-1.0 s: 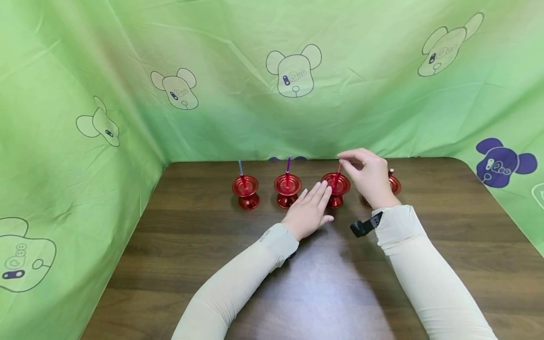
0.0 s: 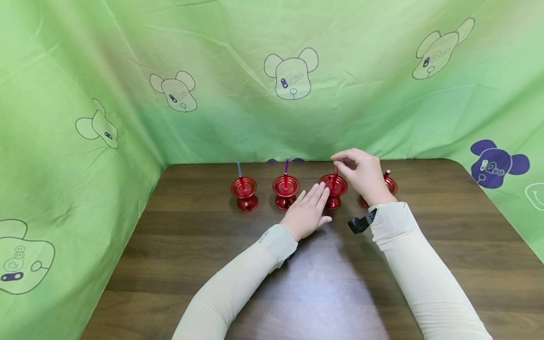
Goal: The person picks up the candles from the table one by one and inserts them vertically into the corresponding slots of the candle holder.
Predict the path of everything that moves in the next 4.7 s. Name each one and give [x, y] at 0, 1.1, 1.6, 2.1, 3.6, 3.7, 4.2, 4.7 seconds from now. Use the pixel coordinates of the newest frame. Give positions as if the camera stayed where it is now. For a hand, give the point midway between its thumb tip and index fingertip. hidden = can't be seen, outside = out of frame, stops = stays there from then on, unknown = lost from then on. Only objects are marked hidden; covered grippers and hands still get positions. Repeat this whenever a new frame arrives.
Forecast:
right hand: [349, 160] [351, 162] [351, 163] [351, 163] [387, 171] [392, 173] [407, 184] [413, 195]

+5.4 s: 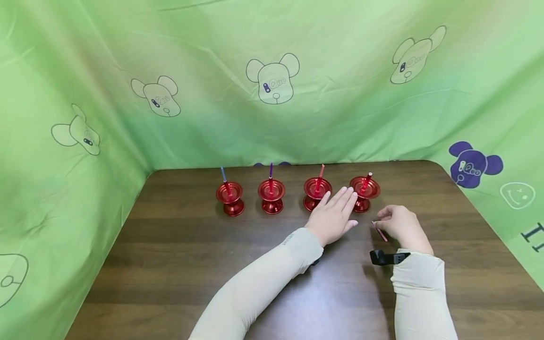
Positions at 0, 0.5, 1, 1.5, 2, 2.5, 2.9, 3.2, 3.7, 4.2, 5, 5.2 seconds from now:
thin pink candle: [380, 231] [379, 229] [378, 228] [378, 222] [380, 217] [386, 208] [389, 197] [389, 186] [385, 175] [378, 168] [371, 168] [371, 168]
right hand: [391, 221] [389, 226] [390, 226] [391, 223] [393, 213] [400, 200] [404, 189] [406, 177] [403, 164] [396, 157] [391, 158] [391, 157]

